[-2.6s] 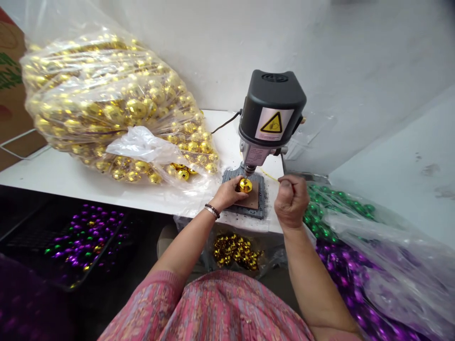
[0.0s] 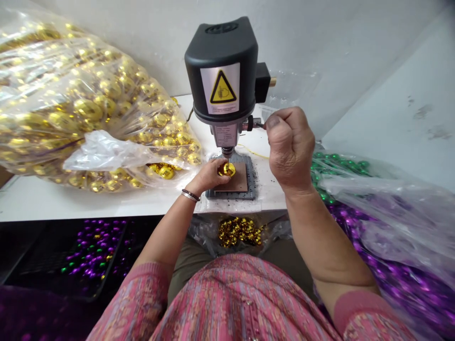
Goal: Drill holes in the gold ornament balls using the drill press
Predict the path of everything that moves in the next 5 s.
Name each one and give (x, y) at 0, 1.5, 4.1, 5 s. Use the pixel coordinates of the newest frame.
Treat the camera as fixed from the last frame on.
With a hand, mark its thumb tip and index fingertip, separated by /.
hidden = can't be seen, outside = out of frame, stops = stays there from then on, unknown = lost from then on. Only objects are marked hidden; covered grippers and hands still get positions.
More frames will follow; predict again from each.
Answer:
gold ornament ball: (166, 171) (166, 171) (176, 164) (212, 184)
left hand: (227, 178)/(229, 162) (232, 183)/(233, 164) (183, 169)/(178, 164) (210, 198)/(208, 175)
right hand: (272, 116)/(265, 130) (275, 128)/(267, 136) unknown

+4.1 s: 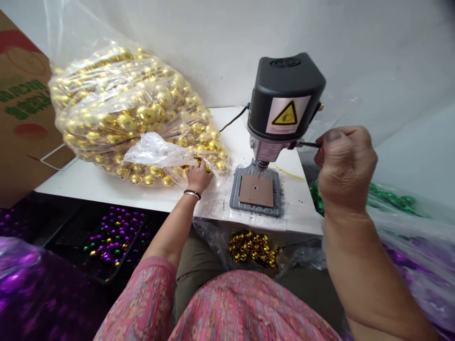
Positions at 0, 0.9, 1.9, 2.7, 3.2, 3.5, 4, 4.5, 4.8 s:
drill press lever with red knob: hidden (314, 144) (312, 146) (312, 145) (314, 144) (315, 144) (311, 144) (308, 158) (301, 164)
gold ornament ball: (204, 168) (248, 194) hidden hidden hidden hidden hidden hidden hidden
gold ornament ball: hidden (193, 171) (188, 173) (211, 179) (250, 180) (253, 180) (259, 182) stops
left hand: (210, 173)/(206, 167) (238, 205)/(236, 182) (191, 177)/(188, 170) (216, 186)/(213, 169) (252, 184)/(248, 172) (256, 188)/(251, 172) (259, 192)/(256, 172) stops

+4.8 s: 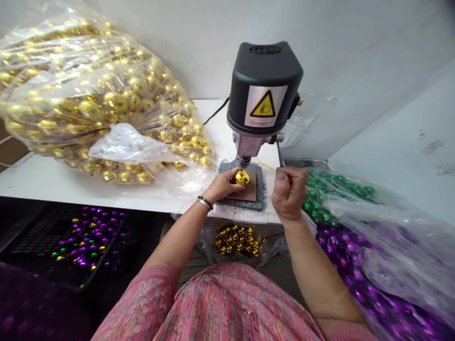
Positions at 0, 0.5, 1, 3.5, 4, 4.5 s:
drill press lever with red knob: (281, 159) (291, 139) (291, 140) (290, 142) (291, 137) hidden
gold ornament ball: (242, 178) (245, 193) hidden hidden hidden hidden
gold ornament ball: hidden hidden hidden (191, 184) (213, 186) (226, 178)
left hand: (243, 188)/(243, 169) (226, 199)/(236, 185) (185, 164)/(184, 166) (197, 189)/(193, 173) (214, 187)/(213, 177) (230, 181)/(225, 170)
right hand: (282, 172)/(279, 171) (312, 124)/(299, 138) (311, 128)/(300, 141) (309, 134)/(297, 143) (312, 116)/(303, 134) unknown

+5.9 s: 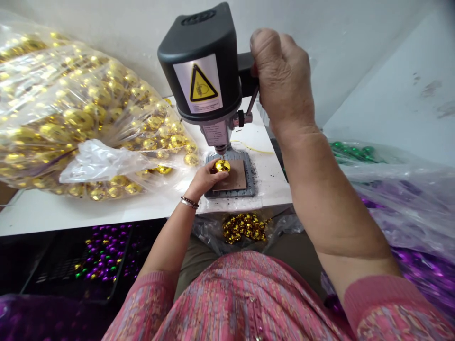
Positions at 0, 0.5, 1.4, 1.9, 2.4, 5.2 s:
drill press lever with red knob: (253, 99) (254, 100) (251, 121) (254, 134) (251, 142) hidden
right hand: (255, 14)/(253, 65) (255, 27)/(261, 66) (256, 112)/(262, 124) (254, 140)/(258, 146) (254, 154)/(254, 157) unknown

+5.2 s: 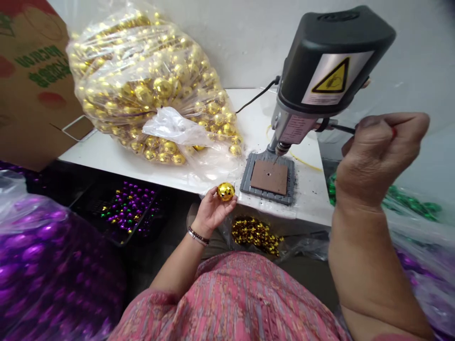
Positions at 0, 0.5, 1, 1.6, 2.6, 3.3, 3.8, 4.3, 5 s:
drill press lever with red knob: hidden (346, 128) (349, 124) (353, 118) (353, 102) (343, 133) (337, 139) (342, 133) (349, 121)
gold ornament ball: (235, 150) (235, 150) (234, 151) (253, 167) (270, 168) (270, 168) (271, 169) (272, 170) hidden
left hand: (218, 188)/(226, 187) (197, 166)/(199, 164) (235, 157)/(233, 153) (252, 163)/(251, 159) (270, 178)/(272, 159) stops

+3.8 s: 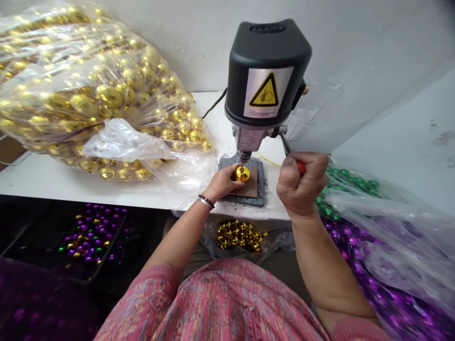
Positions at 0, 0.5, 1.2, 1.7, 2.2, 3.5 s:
drill press lever with red knob: (287, 147) (289, 142) (292, 131) stops
gold ornament ball: hidden hidden hidden (189, 167) (213, 181) hidden
right hand: (288, 160)/(285, 160) (298, 145)/(296, 153) (311, 117)/(314, 131) (306, 122)/(309, 134) (307, 124)/(311, 134) (303, 126)/(299, 135)

